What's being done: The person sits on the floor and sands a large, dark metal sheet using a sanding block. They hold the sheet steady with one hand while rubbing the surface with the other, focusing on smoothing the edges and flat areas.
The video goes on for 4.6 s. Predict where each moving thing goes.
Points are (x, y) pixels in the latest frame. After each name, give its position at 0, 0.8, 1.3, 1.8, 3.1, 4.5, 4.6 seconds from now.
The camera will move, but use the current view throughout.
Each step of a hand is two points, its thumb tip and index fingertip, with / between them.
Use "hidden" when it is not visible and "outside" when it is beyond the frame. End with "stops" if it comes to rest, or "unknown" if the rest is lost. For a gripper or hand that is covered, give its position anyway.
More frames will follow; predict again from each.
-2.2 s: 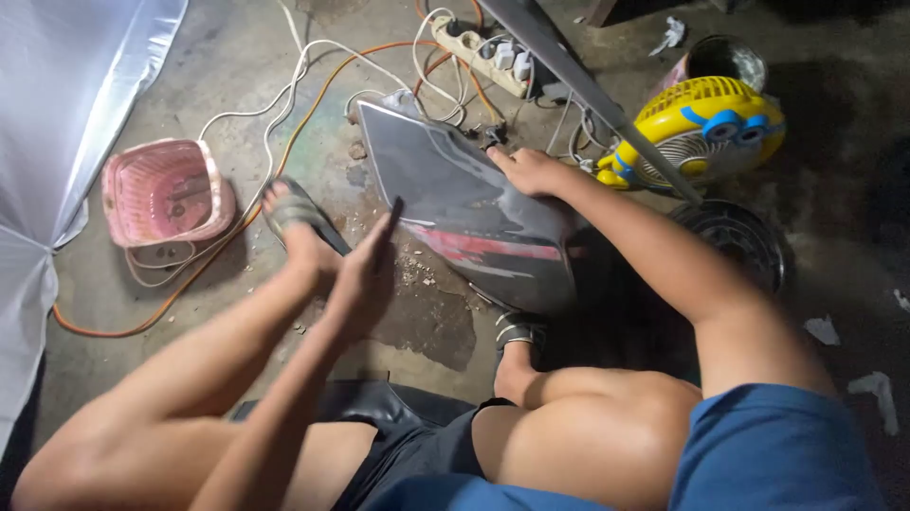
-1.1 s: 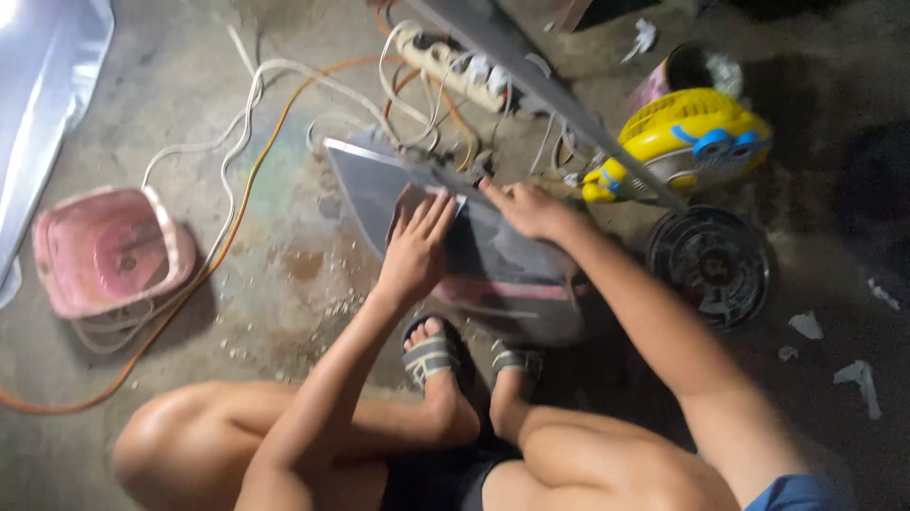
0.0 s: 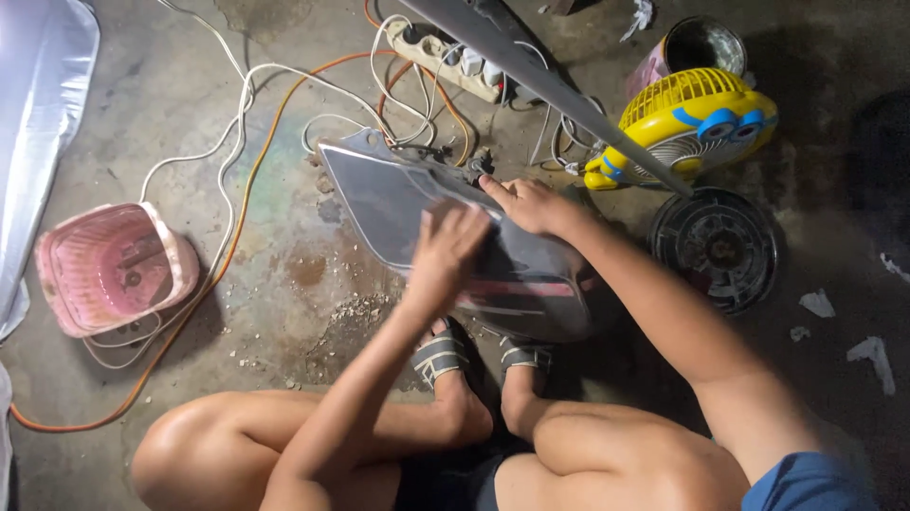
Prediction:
reddish-brown sanding block: (455, 220) (414, 204) (441, 215) (413, 205) (455, 231) (414, 211) (441, 224)
left hand: (466, 251)/(489, 214) (435, 229)/(449, 192) (465, 244)/(481, 207) (443, 228)/(447, 191) (494, 283)/(492, 223) (436, 238)/(448, 199) (454, 243)/(476, 215)
right hand: (483, 177)/(502, 210) (481, 182)/(506, 210) (477, 171)/(507, 191) (472, 180)/(503, 195) (481, 182)/(513, 199) (488, 190)/(514, 209) (488, 188)/(516, 209)

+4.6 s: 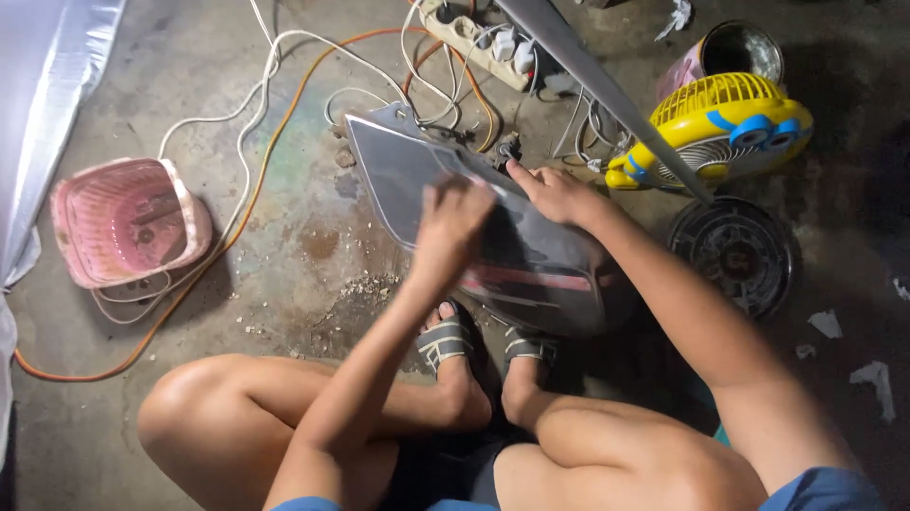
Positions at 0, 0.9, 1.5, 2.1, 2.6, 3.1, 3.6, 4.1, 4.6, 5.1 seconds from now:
reddish-brown sanding block: (456, 196) (464, 199) (479, 199) (463, 198) (436, 182) (433, 188) (460, 196) (480, 211) (450, 197) (438, 192)
left hand: (467, 217)/(493, 190) (476, 229)/(502, 191) (472, 215)/(500, 186) (472, 229)/(497, 189) (452, 219)/(474, 174) (449, 218)/(468, 185) (468, 216)/(497, 190) (492, 236)/(517, 210) (466, 231)/(492, 199) (451, 227)/(479, 196)

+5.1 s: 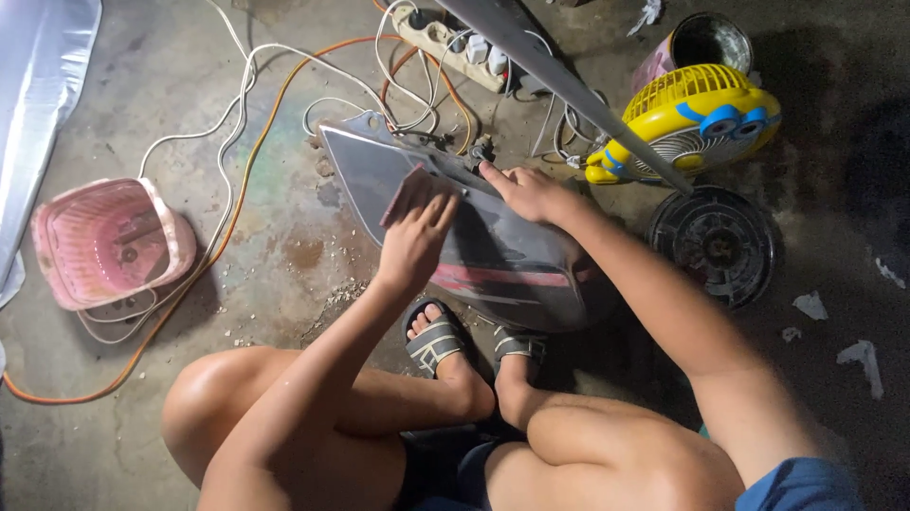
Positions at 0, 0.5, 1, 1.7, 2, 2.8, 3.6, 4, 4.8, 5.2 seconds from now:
reddish-brown sanding block: (418, 196) (427, 201) (445, 207) (434, 197) (423, 194) (413, 188) (451, 216) (418, 192) (435, 211) (440, 210)
left hand: (433, 230)/(458, 198) (435, 231)/(466, 198) (447, 243)/(484, 208) (445, 229)/(469, 192) (438, 226)/(459, 190) (431, 218)/(456, 184) (464, 249)/(498, 209) (436, 226)/(459, 192) (447, 240)/(470, 202) (452, 239)/(479, 206)

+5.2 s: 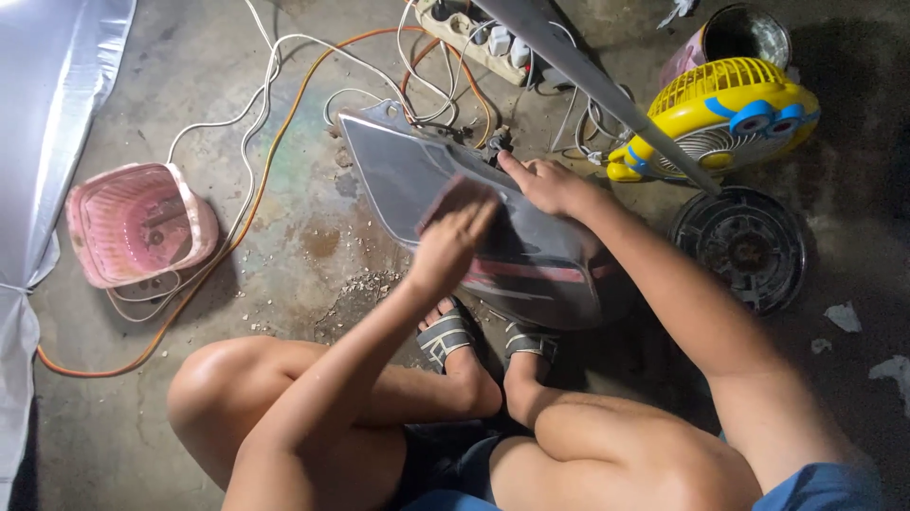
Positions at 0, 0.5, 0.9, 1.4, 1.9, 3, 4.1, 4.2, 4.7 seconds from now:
reddish-brown sanding block: (456, 203) (462, 203) (459, 200) (447, 191) (428, 178) (442, 186) (467, 204) (446, 187) (462, 201)
left hand: (467, 233)/(495, 200) (470, 239)/(497, 199) (466, 237)/(498, 197) (461, 227)/(484, 187) (447, 213)/(469, 170) (461, 221)/(482, 184) (484, 236)/(508, 209) (464, 212)/(485, 188) (480, 229)/(502, 199)

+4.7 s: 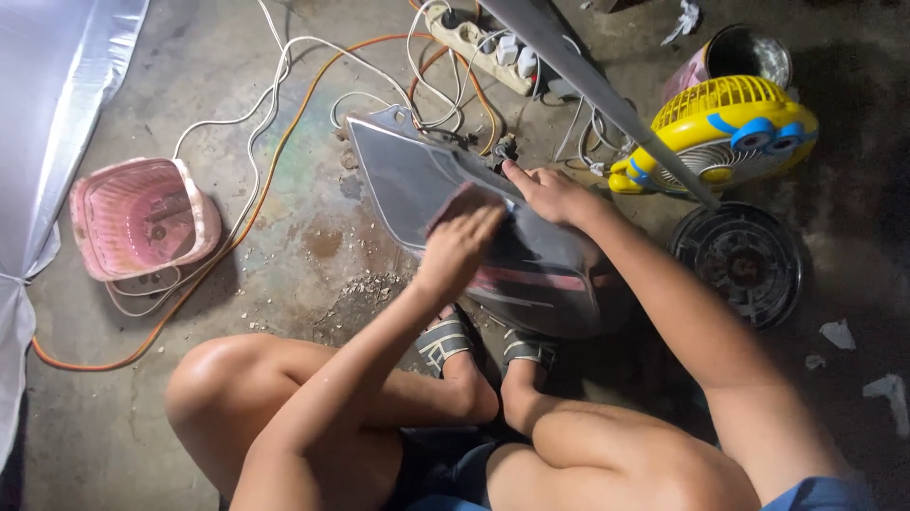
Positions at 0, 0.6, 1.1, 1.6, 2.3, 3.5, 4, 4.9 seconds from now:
reddish-brown sanding block: (465, 207) (455, 205) (467, 210) (438, 191) (476, 215) (448, 193) (451, 202) (460, 216)
left hand: (481, 235)/(504, 207) (466, 232)/(492, 202) (478, 247)/(505, 212) (457, 221)/(476, 183) (490, 247)/(519, 213) (467, 224)/(485, 190) (465, 227)/(484, 197) (469, 240)/(488, 205)

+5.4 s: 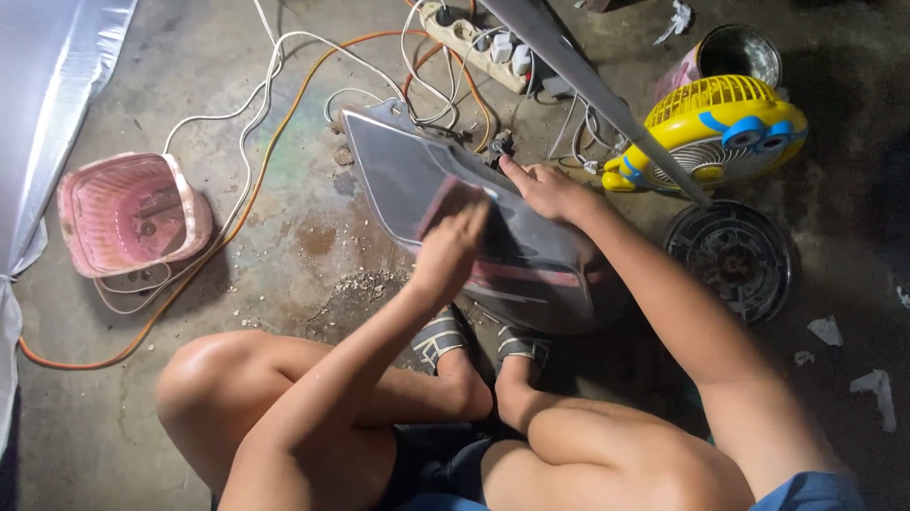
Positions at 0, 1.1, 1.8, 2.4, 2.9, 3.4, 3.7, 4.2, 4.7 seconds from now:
reddish-brown sanding block: (452, 204) (440, 193) (450, 197) (439, 183) (467, 213) (437, 192) (452, 195) (458, 197) (480, 212)
long gray pole: (596, 94) (596, 94) (596, 94) (596, 94) (596, 94) (596, 94) (555, 96) (593, 101) (593, 106)
left hand: (466, 237)/(485, 202) (456, 218)/(473, 179) (466, 230)/(486, 191) (460, 212)/(478, 174) (478, 244)/(505, 211) (454, 224)/(473, 184) (472, 227)/(493, 189) (476, 231)/(498, 190) (495, 247)/(520, 211)
right hand: (497, 157)/(521, 182) (506, 162)/(527, 188) (507, 160)/(525, 188) (505, 161)/(527, 185) (507, 159)/(529, 184) (516, 145)/(523, 152) (597, 111)/(547, 123) (653, 137)/(601, 136) (568, 156)/(620, 121)

